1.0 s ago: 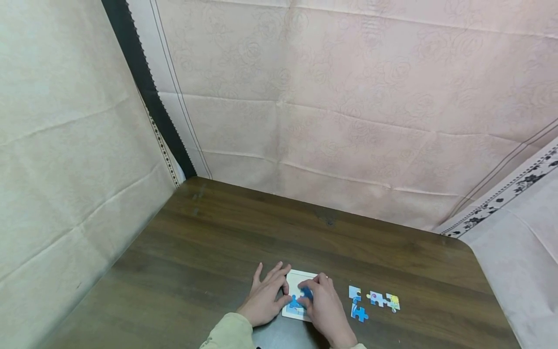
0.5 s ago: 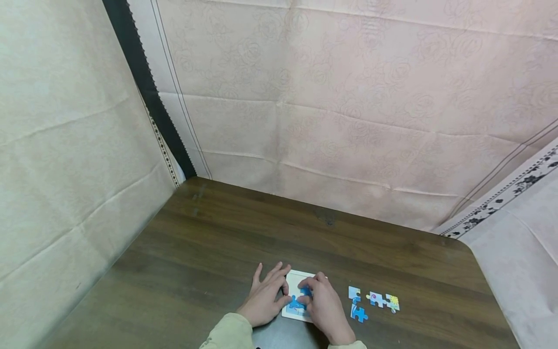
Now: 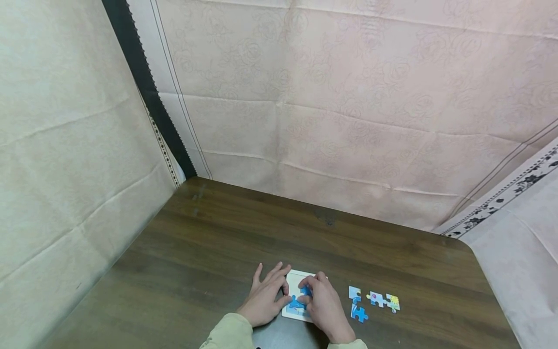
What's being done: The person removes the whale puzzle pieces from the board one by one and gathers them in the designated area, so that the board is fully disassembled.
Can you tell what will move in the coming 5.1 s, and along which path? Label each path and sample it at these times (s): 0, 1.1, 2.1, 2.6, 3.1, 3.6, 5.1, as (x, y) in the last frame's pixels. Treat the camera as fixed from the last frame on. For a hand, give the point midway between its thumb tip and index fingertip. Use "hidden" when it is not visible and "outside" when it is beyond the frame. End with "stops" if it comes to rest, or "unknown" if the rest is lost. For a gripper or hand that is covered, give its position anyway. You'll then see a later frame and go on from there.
blue center puzzle piece: (306, 291) (306, 291) (304, 294) (306, 294) (307, 292) (313, 292) (354, 295)
right hand: (297, 294) (297, 296) (300, 289) (302, 291) (305, 289) (311, 289) (352, 293)

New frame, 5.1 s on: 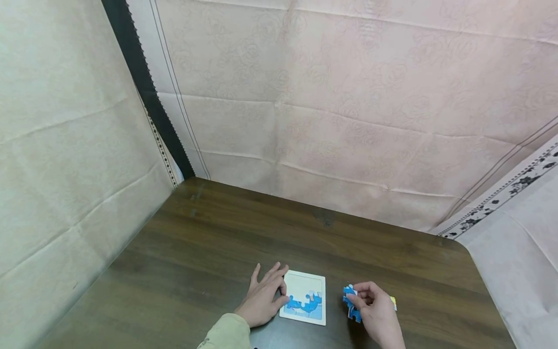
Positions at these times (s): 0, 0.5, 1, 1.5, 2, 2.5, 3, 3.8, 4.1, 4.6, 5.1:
blue center puzzle piece: (350, 295) (369, 300) (376, 311) (378, 320) (376, 322) stops
right hand: (349, 293) (368, 297) (375, 306) (376, 312) (373, 316) (372, 316) (373, 317) (372, 318) (372, 317) (371, 314) (365, 301)

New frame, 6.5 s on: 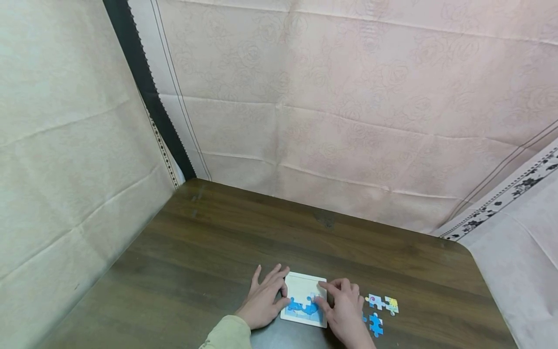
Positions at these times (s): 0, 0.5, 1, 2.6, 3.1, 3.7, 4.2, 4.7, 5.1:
right hand: (314, 292) (308, 292) (309, 297) (311, 300) (312, 300) (313, 304) (311, 307) (311, 309) (312, 304)

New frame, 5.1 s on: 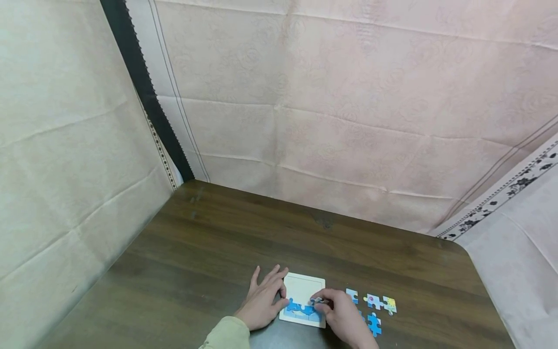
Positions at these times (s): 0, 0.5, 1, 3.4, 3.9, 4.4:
blue and white edge puzzle piece: (319, 302) (342, 297) (365, 301) hidden hidden (404, 330)
right hand: (311, 304) (335, 297) (359, 298) unknown

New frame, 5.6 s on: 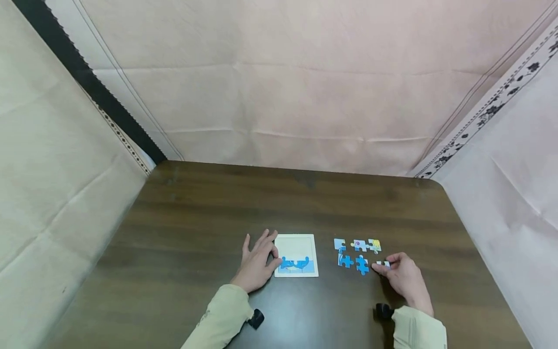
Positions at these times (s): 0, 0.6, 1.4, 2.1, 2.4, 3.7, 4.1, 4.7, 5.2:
right hand: (380, 263) (380, 261) (380, 262) (344, 265) (346, 262) (304, 255) (281, 260) stops

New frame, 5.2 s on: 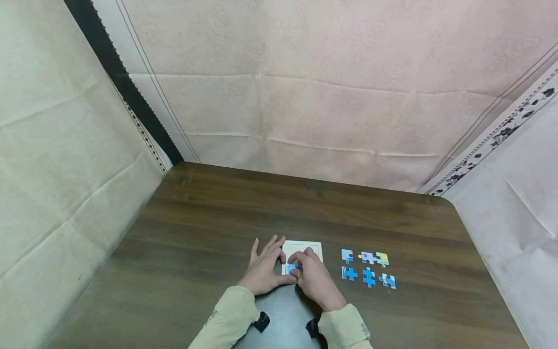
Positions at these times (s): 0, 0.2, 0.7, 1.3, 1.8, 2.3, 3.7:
blue corner puzzle piece: (291, 269) (292, 267) (291, 268) (298, 266) (318, 267) (341, 271) (354, 286)
right hand: (289, 268) (288, 268) (289, 267) (298, 260) (316, 259) (339, 264) (352, 282)

